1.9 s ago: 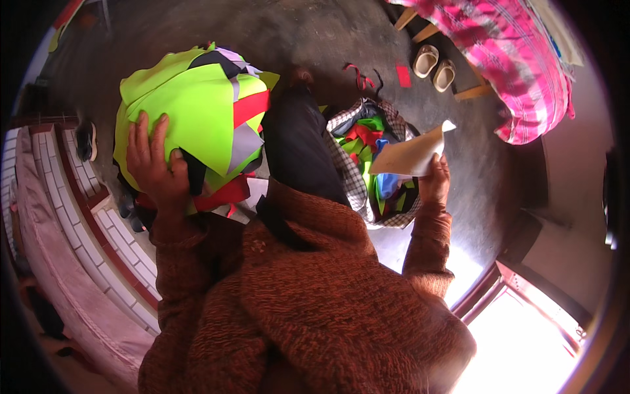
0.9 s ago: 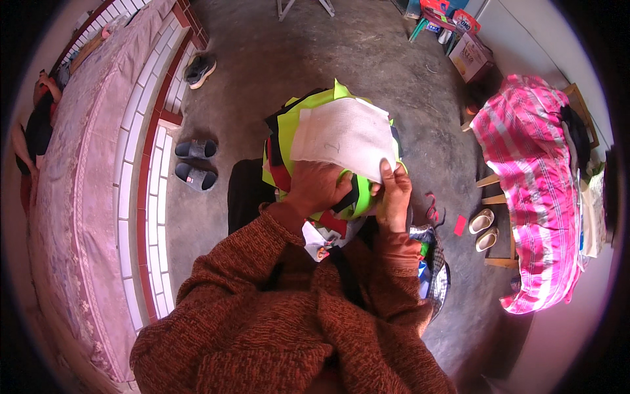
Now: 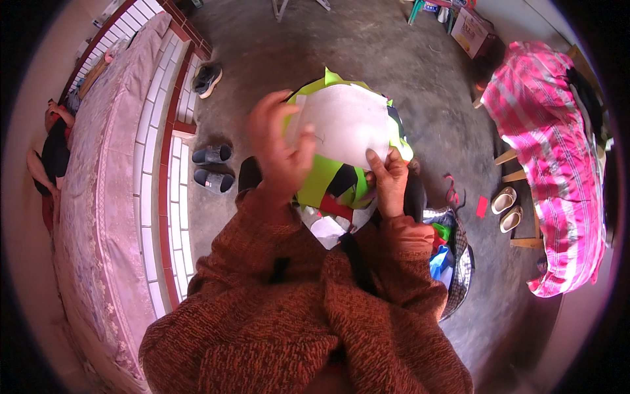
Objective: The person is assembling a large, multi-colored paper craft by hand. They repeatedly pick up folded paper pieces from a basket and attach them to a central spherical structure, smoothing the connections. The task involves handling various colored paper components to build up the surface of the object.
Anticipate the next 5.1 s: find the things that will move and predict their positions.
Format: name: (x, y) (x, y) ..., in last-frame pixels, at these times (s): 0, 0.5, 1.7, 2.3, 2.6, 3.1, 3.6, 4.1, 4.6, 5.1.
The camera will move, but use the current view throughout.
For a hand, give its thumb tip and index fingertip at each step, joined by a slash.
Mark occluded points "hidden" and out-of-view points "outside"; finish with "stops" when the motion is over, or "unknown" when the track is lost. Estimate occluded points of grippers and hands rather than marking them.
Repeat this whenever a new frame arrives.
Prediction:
white fabric piece: (345, 124) (354, 125) stops
red fabric piece: hidden hidden hidden hidden hidden (418, 266) (454, 270) (450, 242) stops
left hand: (308, 125)/(298, 105) (358, 131)/(362, 106) (350, 127)/(356, 103) (353, 130)/(353, 105) (350, 132)/(348, 106) (352, 128)/(353, 104) (348, 126)/(354, 104) (348, 124)/(356, 102) (347, 125)/(352, 103) (355, 129)/(351, 103)
right hand: (370, 152)/(372, 151) (404, 160)/(404, 157) (409, 258)/(413, 255) (410, 240)/(416, 226) (401, 243)/(402, 238) (421, 270)/(422, 272) (462, 281)/(461, 281) (428, 286)/(436, 284) (417, 259)/(419, 255) (405, 241)/(414, 232)

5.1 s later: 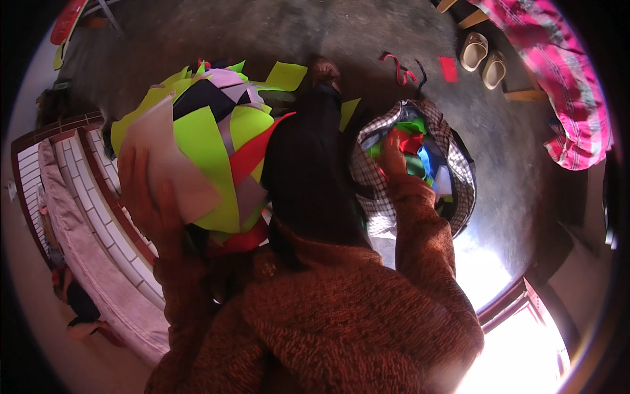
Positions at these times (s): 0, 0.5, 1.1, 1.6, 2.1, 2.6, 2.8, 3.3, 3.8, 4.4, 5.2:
white fabric piece: (167, 163) (167, 145) (159, 157) (161, 191) (169, 198) (172, 198) (170, 199) (170, 205) (156, 214) (137, 214) (122, 337)
bunch of neon green fabric strips: hidden (394, 144) (397, 155) (428, 159) (416, 178) (412, 174) (415, 176) (420, 186) (457, 181) hidden (69, 284)
left hand: (162, 179)/(142, 149) (162, 185)/(142, 152) (164, 189)/(144, 158) (160, 178)/(144, 148) (159, 173)/(144, 145) (159, 172)/(144, 144) (161, 172)/(145, 144) (161, 171)/(143, 144) (164, 169)/(144, 146) (177, 162)/(153, 142) (133, 268)/(88, 223)
right hand: (377, 157)/(382, 140) (382, 157)/(381, 147) (399, 164)/(400, 160) (443, 171)/(451, 163) (412, 218)/(414, 207) (413, 188)/(422, 173) (403, 184)/(408, 178) (416, 200)/(425, 191) (480, 183)/(472, 173) unknown

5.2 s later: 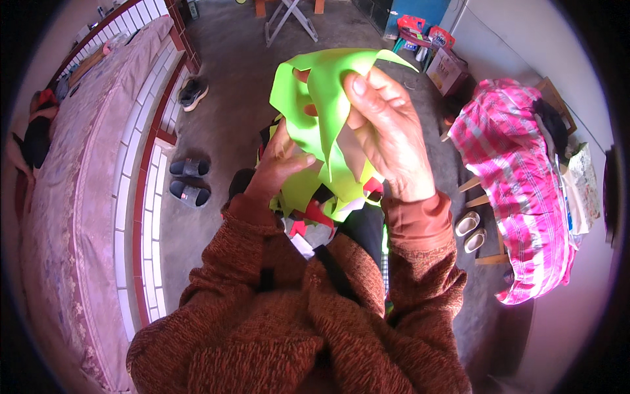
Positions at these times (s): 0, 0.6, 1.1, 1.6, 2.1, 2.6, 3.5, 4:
bunch of neon green fabric strips: (320, 98) (337, 175) (336, 180) (336, 184) (325, 188) (338, 196) (341, 176) (324, 173)
left hand: (313, 155)/(311, 107) (304, 137)/(302, 133) (327, 136)/(322, 114) (317, 136)/(319, 130) (292, 150)/(292, 145) (290, 157)/(292, 149) (346, 196)/(341, 156) (327, 175)/(336, 159)
right hand: (354, 75)/(329, 76) (365, 199)/(373, 184) (357, 218)/(366, 208) (362, 223)/(369, 215) (372, 241)/(381, 232) (423, 231)/(421, 229) (369, 157)/(350, 152) (337, 180)/(333, 156)

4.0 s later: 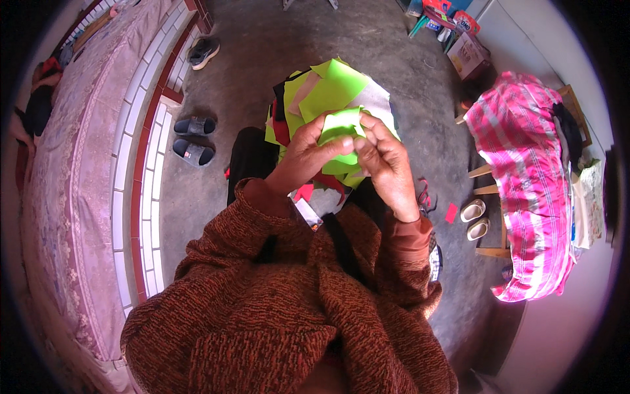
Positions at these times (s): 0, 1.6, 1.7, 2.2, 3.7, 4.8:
bunch of neon green fabric strips: (342, 133) (388, 181) (391, 184) (390, 198) (355, 103) (347, 114)
left hand: (346, 135)/(356, 120) (315, 140)/(316, 110) (321, 144)/(325, 116) (346, 139)/(352, 140) (334, 94)/(336, 73) (344, 91)/(353, 81)
right hand: (356, 142)/(353, 116) (447, 190)/(450, 184) (446, 193)/(447, 185) (443, 194)/(438, 181) (429, 204)/(427, 200) (381, 271)/(391, 269)

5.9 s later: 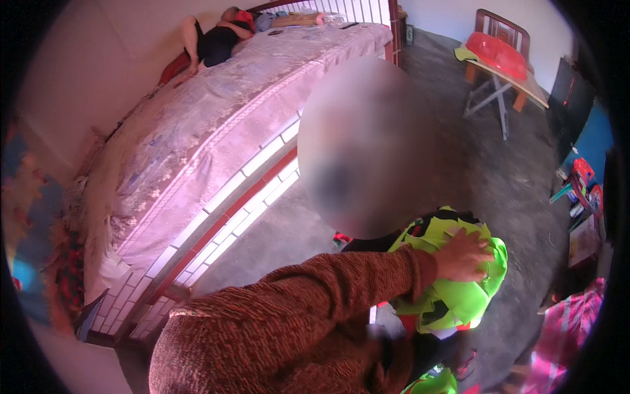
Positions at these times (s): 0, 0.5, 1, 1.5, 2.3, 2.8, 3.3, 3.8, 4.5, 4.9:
red fabric piece: outside outside outside outside outside outside outside (409, 388) (489, 381) (541, 308)
bunch of neon green fabric strips: (468, 281) (470, 285) (487, 287) (487, 287) hidden hidden hidden hidden hidden hidden
neon green fabric piece: (433, 382) (551, 307) (456, 240) (457, 240) (464, 242) (471, 257) (470, 253) (471, 251) (461, 248) (456, 251)
left hand: (480, 274)/(490, 257) (482, 274)/(491, 257) (473, 296)/(484, 291) (465, 274)/(472, 263) (481, 269)/(491, 260) (474, 266)/(489, 258) (473, 262)/(487, 255) (472, 262)/(486, 255) (476, 275)/(488, 262) (481, 258)/(489, 247)
right hand: (437, 347)/(444, 346) (521, 317)/(533, 306) (468, 262)/(471, 247) (466, 264)/(472, 251) (451, 274)/(468, 263) (447, 370)/(453, 367) outside (392, 386)/(394, 390) outside/(480, 391) (499, 316)/(521, 308)

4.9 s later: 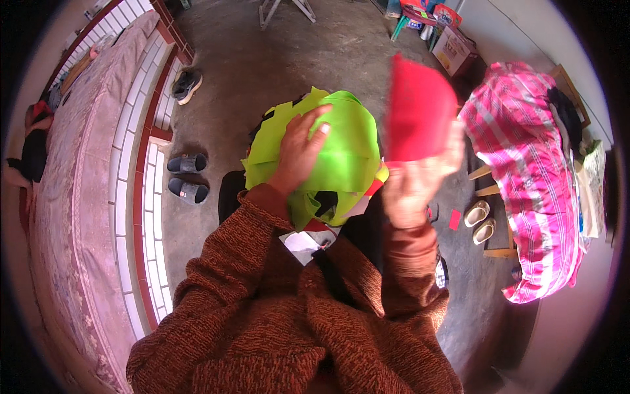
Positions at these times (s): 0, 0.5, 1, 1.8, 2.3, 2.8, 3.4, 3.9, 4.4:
red fabric piece: (419, 110) (327, 147) (333, 147) (311, 165) (289, 181) (320, 162) (290, 167) (304, 168) (316, 174)
neon green fabric piece: (300, 138) (323, 111) (323, 111) (323, 111) (323, 111) (323, 111) hidden hidden hidden
long pointed neon green fabric piece: hidden hidden hidden (333, 144) (329, 150) (385, 135) (283, 102) (303, 119) (319, 117)
left hand: (320, 124)/(324, 109) (303, 127)/(306, 111) (331, 150)/(336, 129) (317, 167)/(308, 149) (306, 184)/(297, 161) (325, 170)/(326, 147) (338, 160)/(338, 145) (292, 157)/(290, 141) (315, 136)/(323, 124)
right hand: (385, 153)/(399, 129) (312, 194)/(303, 169) (354, 198)/(352, 183) (371, 166)/(371, 168) (345, 159)/(337, 161) (399, 130)/(397, 127) (331, 136)/(310, 106) (348, 137)/(354, 111) (344, 142)/(343, 127)

